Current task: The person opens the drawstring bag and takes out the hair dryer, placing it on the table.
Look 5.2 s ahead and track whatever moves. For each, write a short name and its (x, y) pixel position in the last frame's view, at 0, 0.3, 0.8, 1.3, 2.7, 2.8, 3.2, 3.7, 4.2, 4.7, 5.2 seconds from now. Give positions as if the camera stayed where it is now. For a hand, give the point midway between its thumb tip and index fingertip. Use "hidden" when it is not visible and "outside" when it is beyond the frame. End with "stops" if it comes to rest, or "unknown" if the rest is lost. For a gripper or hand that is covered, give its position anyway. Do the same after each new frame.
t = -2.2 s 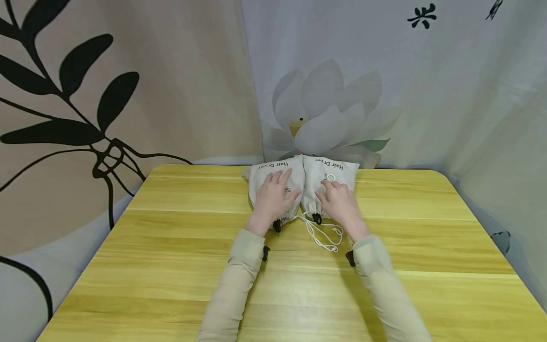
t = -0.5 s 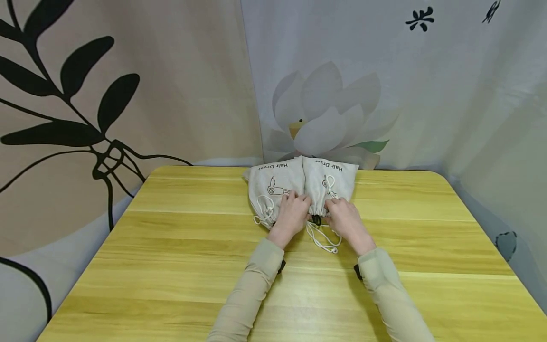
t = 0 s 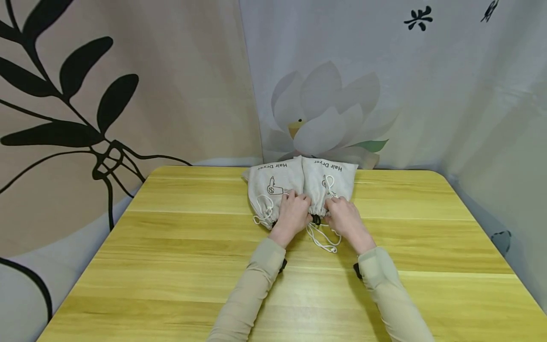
right hand: (322, 214) (323, 214) (324, 214) (326, 213) (332, 212) (333, 212) (334, 213) (330, 216) (334, 210) (337, 208) (340, 208)

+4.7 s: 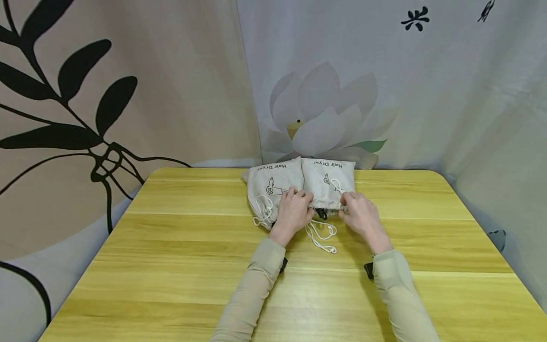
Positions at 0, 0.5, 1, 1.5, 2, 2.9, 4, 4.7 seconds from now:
right hand: (336, 208) (339, 208) (342, 209) (345, 208) (349, 208) (354, 209) (342, 217) (324, 214)

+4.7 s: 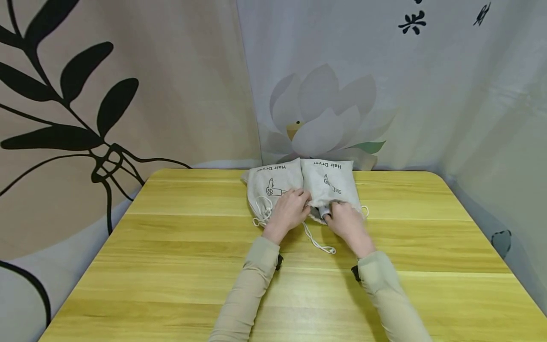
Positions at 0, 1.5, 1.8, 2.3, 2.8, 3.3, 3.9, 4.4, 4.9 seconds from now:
beige drawstring bag: (330, 188) (330, 189) (331, 189) (332, 191) (332, 192) (332, 193) (335, 196) (340, 200) (342, 202)
white hair dryer with black cord: (325, 211) (331, 211) (336, 214) (347, 218) (352, 219) (356, 221) (369, 224) (379, 225) (383, 226)
left hand: (304, 203) (305, 207) (306, 207) (308, 208) (310, 208) (311, 209) (323, 217) (337, 225) (344, 231)
right hand: (323, 215) (328, 212) (331, 213) (342, 220) (350, 224) (356, 227) (367, 229) (378, 229) (382, 228)

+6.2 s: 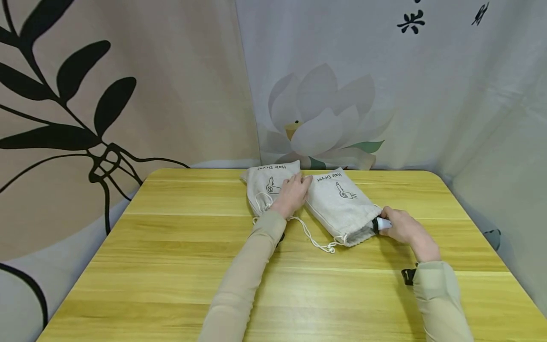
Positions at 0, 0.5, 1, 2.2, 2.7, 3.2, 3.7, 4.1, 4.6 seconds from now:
left hand: (304, 184) (305, 189) (309, 194) (308, 196) (309, 197) (312, 197) (322, 204) stops
right hand: (374, 225) (375, 227) (380, 230) (387, 235) (389, 237) (377, 228) stops

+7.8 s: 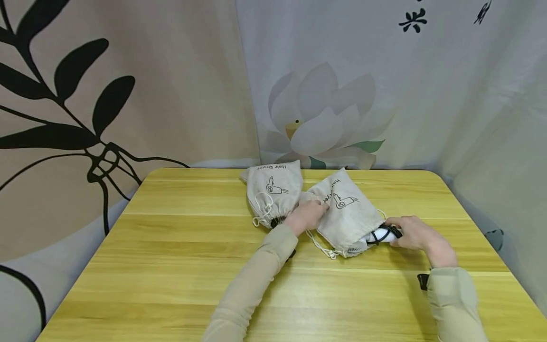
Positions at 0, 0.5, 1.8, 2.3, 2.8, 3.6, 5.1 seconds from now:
beige drawstring bag: (344, 212) (345, 212) (345, 199) (343, 196) (342, 194) (338, 193) (341, 199)
white hair dryer with black cord: (379, 236) (377, 236) (363, 228) (361, 231) (362, 241) (378, 236) (409, 190)
left hand: (320, 213) (320, 235) (317, 219) (317, 213) (314, 208) (324, 216) (325, 220)
right hand: (382, 236) (381, 234) (378, 228) (380, 231) (385, 239) (402, 236) (410, 217)

